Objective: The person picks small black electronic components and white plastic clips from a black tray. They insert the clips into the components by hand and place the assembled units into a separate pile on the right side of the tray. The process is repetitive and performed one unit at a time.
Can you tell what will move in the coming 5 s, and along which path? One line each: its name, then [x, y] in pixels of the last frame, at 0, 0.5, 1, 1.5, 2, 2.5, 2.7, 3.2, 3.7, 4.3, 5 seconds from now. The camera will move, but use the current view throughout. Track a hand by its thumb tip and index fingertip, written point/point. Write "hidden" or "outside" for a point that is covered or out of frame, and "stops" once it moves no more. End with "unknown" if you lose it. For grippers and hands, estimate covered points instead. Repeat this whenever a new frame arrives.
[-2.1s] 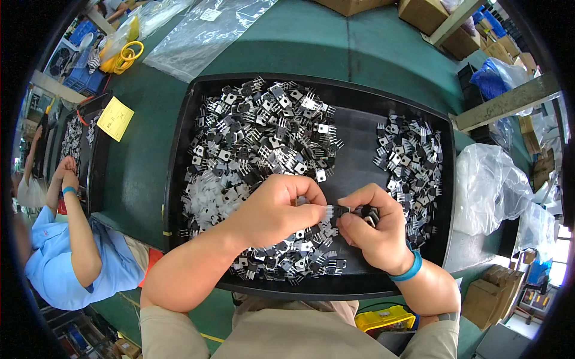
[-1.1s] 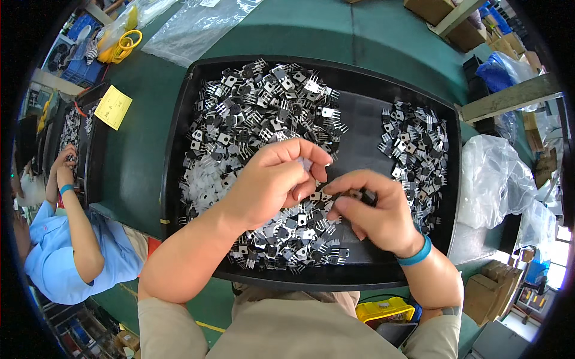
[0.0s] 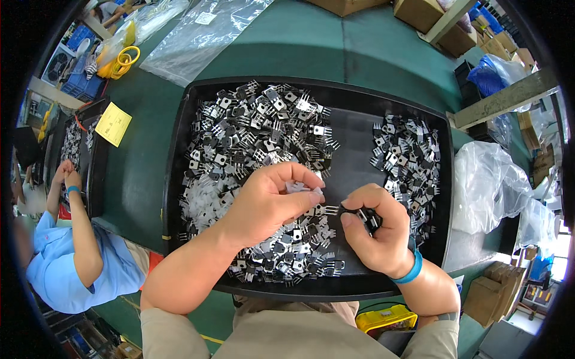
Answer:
white plastic clip: [318, 193] [321, 209] [322, 214] [329, 212] [325, 213] hidden hidden hidden hidden hidden hidden
black three-pin component: hidden hidden hidden hidden hidden hidden hidden [308, 265] [347, 210] [344, 207] [343, 205]
white plastic clip: hidden hidden hidden hidden hidden hidden hidden [308, 188] [320, 199] [325, 209] [327, 209]
handful of black components: [369, 218] [367, 225] [356, 231] [369, 213] [371, 201] [351, 224] [342, 237] [320, 266] [377, 214] [370, 217] [366, 214]
handful of white plastic clips: [296, 188] [301, 203] [303, 210] [299, 201] [296, 191] [292, 181] [291, 187] [288, 202] [307, 194] hidden hidden
left hand: [315, 197]/[320, 187] [321, 218]/[325, 212] [321, 221]/[324, 214] [320, 212]/[323, 212] [324, 221]/[321, 221] [302, 188]/[313, 177] [309, 175]/[318, 171] [303, 176]/[323, 180] [319, 202]/[328, 201] [323, 207]/[332, 207] [322, 214]/[326, 212]
right hand: [350, 217]/[350, 206] [349, 215]/[348, 204] [340, 222]/[332, 208] [348, 212]/[346, 200] [345, 199]/[341, 196] [329, 227]/[320, 214] [307, 270]/[289, 264] [304, 272]/[302, 263] [352, 213]/[357, 199] [346, 212]/[352, 200] [344, 209]/[347, 199]

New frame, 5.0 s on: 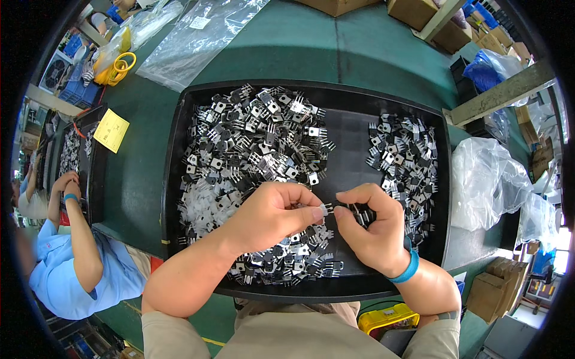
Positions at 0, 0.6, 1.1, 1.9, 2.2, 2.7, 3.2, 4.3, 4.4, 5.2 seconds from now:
black three-pin component: hidden hidden hidden [317, 268] [342, 211] [338, 208] [330, 212] [343, 217] [342, 219] hidden
white plastic clip: hidden hidden hidden [306, 190] [322, 208] [322, 210] [322, 214] hidden hidden hidden
handful of black components: [362, 215] [367, 201] [356, 210] [332, 267] [373, 217] [368, 217] [354, 216] [361, 203] [359, 203] [418, 228]
left hand: [318, 215]/[322, 213] [318, 220]/[318, 219] [298, 192]/[311, 189] [304, 191]/[321, 184] [317, 207]/[327, 203] [320, 214]/[330, 211] [319, 216]/[324, 210] [314, 218]/[314, 220] [314, 219]/[314, 221] [310, 205]/[317, 203]
right hand: [339, 210]/[342, 199] [344, 200]/[341, 190] [331, 217]/[326, 207] [317, 276]/[317, 266] [345, 218]/[355, 212] [343, 213]/[351, 209] [336, 216]/[341, 212] [332, 209]/[336, 209] [331, 209]/[334, 210] [418, 233]/[419, 218]

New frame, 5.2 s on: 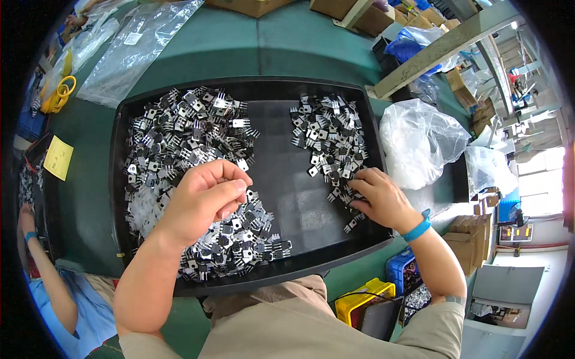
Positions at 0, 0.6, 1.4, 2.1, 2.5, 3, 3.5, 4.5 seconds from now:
black three-pin component: hidden hidden [261, 204] [251, 199] [272, 182] [271, 187] [268, 192] [267, 198]
white plastic clip: hidden [237, 166] hidden hidden [250, 189] [256, 192] [257, 196] [258, 201]
handful of white plastic clips: hidden hidden hidden [237, 214] [240, 189] [241, 192] [241, 195] hidden
left hand: [238, 186]/[245, 183] [228, 162]/[237, 157] [237, 173]/[241, 179] [240, 173]/[261, 191] [253, 190]/[265, 180] [257, 193]/[263, 192] [258, 198]/[263, 198] [253, 206]/[256, 209]
right hand: [357, 198]/[354, 184] [275, 226]/[269, 210] [263, 213]/[260, 202] [262, 202]/[251, 185] [281, 184]/[276, 172] [279, 191]/[274, 180] [276, 195]/[271, 188] [271, 196]/[266, 191]

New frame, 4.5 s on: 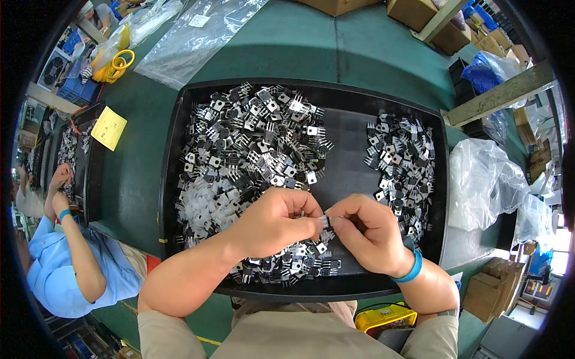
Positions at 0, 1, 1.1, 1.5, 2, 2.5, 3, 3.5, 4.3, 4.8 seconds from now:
black three-pin component: hidden hidden hidden [331, 236] [340, 209] [337, 213] [334, 217] [341, 211] hidden hidden
white plastic clip: hidden [302, 191] [304, 189] [310, 197] [322, 204] [324, 214] [323, 217] [329, 214] hidden hidden
handful of white plastic clips: hidden hidden hidden hidden hidden [307, 212] [307, 214] [302, 204] [295, 185] [296, 190]
left hand: [318, 226]/[320, 229] [308, 199]/[322, 194] [309, 196]/[322, 189] [309, 200]/[320, 191] [322, 211]/[330, 202] [325, 222]/[331, 211] [324, 225]/[330, 215] [321, 221]/[324, 220] [306, 195]/[316, 182] [313, 201]/[319, 189]
right hand: [338, 219]/[334, 214] [330, 241]/[327, 226] [328, 253]/[324, 237] [341, 237]/[329, 227] [351, 214]/[345, 203] unknown

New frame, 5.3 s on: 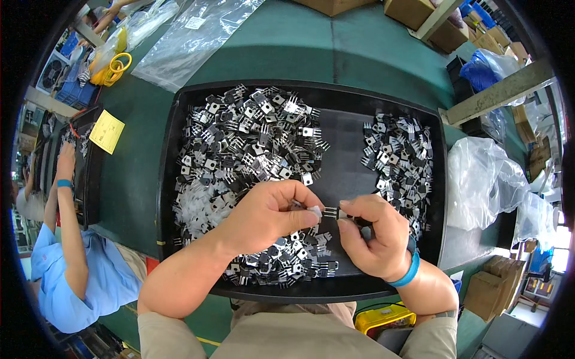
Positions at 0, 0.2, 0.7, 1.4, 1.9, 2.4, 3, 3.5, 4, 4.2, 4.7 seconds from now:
black three-pin component: [340, 213] [335, 214] [329, 221] [338, 214] [330, 217] [330, 220] hidden hidden hidden hidden hidden
white plastic clip: hidden hidden hidden hidden hidden hidden [306, 191] [310, 199] [316, 204] [316, 206] [318, 214]
left hand: [315, 217]/[318, 211] [317, 218]/[318, 212] [318, 223]/[319, 217] [316, 210]/[317, 217] [315, 216]/[316, 219] [314, 225]/[315, 225] [300, 196]/[313, 185] [308, 200]/[316, 191] [314, 206]/[318, 209] [314, 207]/[318, 210] [314, 219]/[314, 219]
right hand: [342, 221]/[345, 205] [339, 222]/[342, 207] [336, 225]/[332, 213] [338, 224]/[342, 208] [338, 225]/[337, 212] [330, 218]/[329, 207] [299, 242]/[304, 233] [333, 228]/[320, 203] [343, 218]/[346, 203] [339, 221]/[340, 207] [335, 224]/[330, 211]

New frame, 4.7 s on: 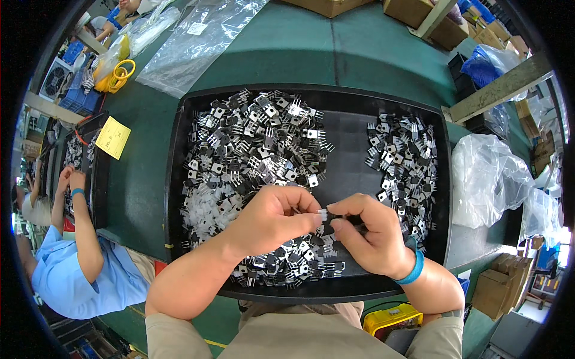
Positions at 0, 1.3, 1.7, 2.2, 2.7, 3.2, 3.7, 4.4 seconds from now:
black three-pin component: hidden [343, 213] [343, 211] [332, 218] [331, 217] [332, 214] hidden hidden
white plastic clip: hidden [308, 191] [318, 206] [323, 216] [320, 217] [321, 216] hidden hidden
left hand: [319, 220]/[319, 220] [309, 195]/[319, 191] [316, 208]/[322, 210] [319, 214]/[323, 216] [313, 219]/[317, 218] [314, 218]/[318, 216] [308, 203]/[316, 205] [308, 195]/[320, 189]
right hand: [339, 225]/[335, 211] [345, 221]/[341, 207] [348, 220]/[351, 204] [337, 223]/[335, 210] [333, 224]/[330, 213] [332, 222]/[329, 211] [332, 212]/[330, 205] [335, 210]/[339, 202]

